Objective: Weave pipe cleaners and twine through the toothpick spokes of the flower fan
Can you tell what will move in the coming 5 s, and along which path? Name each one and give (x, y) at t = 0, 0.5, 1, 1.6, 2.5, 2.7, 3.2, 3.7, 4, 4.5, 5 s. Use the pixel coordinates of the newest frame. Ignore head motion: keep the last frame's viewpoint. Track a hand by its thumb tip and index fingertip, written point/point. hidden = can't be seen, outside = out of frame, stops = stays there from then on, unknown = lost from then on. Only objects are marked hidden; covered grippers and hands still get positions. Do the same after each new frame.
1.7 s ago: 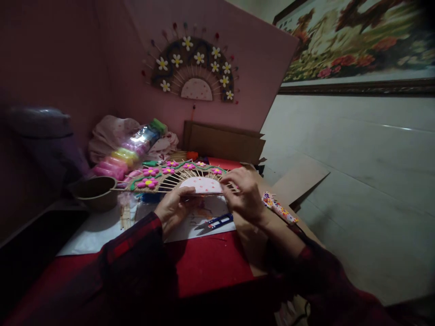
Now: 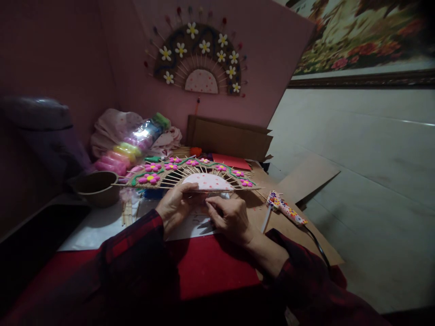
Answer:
thin wooden skewer: hidden hidden hidden (279, 188) (218, 212) (224, 189) (222, 193) stops
right hand: (209, 205)/(206, 203) (224, 196)/(227, 187) (276, 176)/(273, 174) (261, 178)/(266, 179) (223, 214)/(223, 219) (232, 197)/(227, 197) (227, 200)/(221, 201) (227, 199)/(226, 203) stops

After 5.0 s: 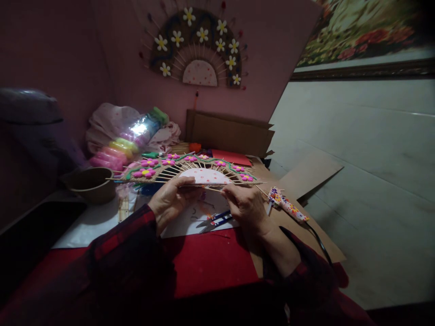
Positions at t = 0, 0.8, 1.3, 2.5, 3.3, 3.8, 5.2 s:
right hand: (225, 194)/(224, 198) (225, 193)/(224, 197) (226, 192)/(226, 198) (225, 192)/(227, 198) (231, 186)/(229, 194) (221, 190)/(222, 191) (218, 189)/(218, 190)

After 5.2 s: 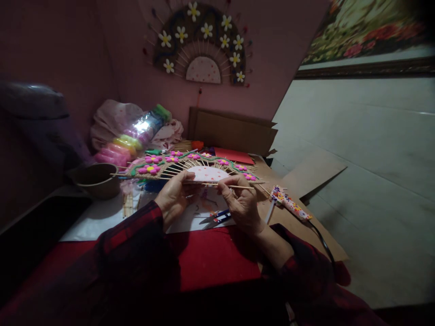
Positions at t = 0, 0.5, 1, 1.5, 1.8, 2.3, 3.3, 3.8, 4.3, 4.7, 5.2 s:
thin wooden skewer: (229, 187) (228, 178) (235, 180) (229, 179) (234, 180) (232, 178) (241, 179) (239, 179) (241, 179) (248, 178) (240, 179)
right hand: (221, 185)/(221, 187) (220, 177)/(223, 178) (225, 178)/(228, 181) (218, 180)/(221, 181) (225, 179)/(228, 183) (223, 177)/(227, 179) (235, 175)/(237, 179) (232, 177)/(234, 180) (233, 176)/(234, 180) (240, 173)/(243, 178) (235, 175)/(238, 178)

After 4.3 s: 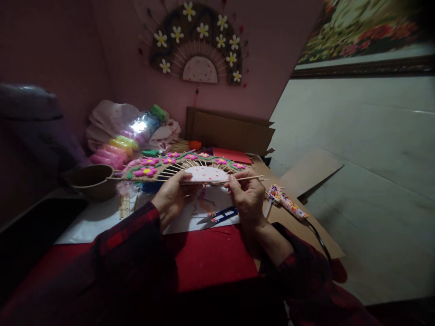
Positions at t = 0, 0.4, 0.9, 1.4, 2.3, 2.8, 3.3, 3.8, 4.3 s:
right hand: (229, 176)/(231, 180) (237, 173)/(240, 177) (232, 174)/(235, 178) (227, 177)/(229, 180) (226, 175)/(230, 177) stops

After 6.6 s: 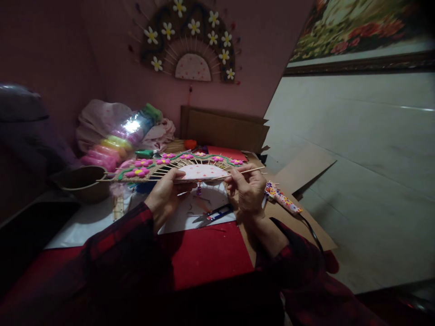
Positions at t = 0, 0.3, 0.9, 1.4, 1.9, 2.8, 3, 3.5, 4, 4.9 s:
craft fan with pink flowers: (193, 165) (193, 164) (193, 164) (193, 164) (193, 165) (193, 165) (193, 165) (193, 165) (193, 166) (204, 159)
thin wooden skewer: (237, 174) (242, 173) (237, 175) (231, 177) (226, 178) (224, 178) (224, 178) (229, 177) (227, 177) (236, 195)
left hand: (185, 174)/(192, 174) (184, 175)/(190, 174) (184, 174)/(191, 175) (184, 174)/(192, 174) (186, 175)/(192, 174) (187, 176)/(192, 176) (187, 176)/(193, 176) (188, 177)/(195, 177) (188, 177)/(195, 177) (190, 166)/(196, 168)
right hand: (233, 168)/(238, 172) (239, 168)/(244, 172) (232, 171)/(236, 174) (227, 173)/(231, 175) (222, 174)/(226, 177) (217, 176)/(223, 178) (217, 175)/(222, 177) (220, 173)/(226, 176) (220, 173)/(225, 175) (233, 191)/(228, 194)

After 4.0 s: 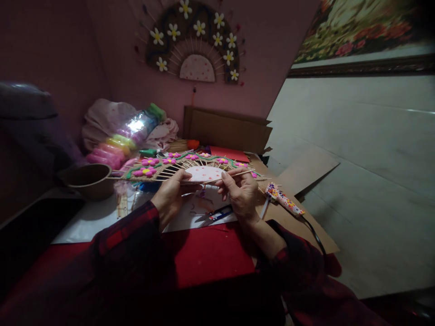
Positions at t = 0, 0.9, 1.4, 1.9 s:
craft fan with pink flowers: (196, 166) (208, 158) (238, 145) (237, 144)
thin wooden skewer: (230, 177) (239, 195) (251, 179) hidden
left hand: (191, 176)/(198, 177) (194, 165)/(199, 167) (215, 147)/(223, 151) (214, 146)/(216, 149)
right hand: (223, 173)/(228, 175) (237, 191)/(231, 193) (249, 177)/(242, 176) (247, 174)/(255, 157)

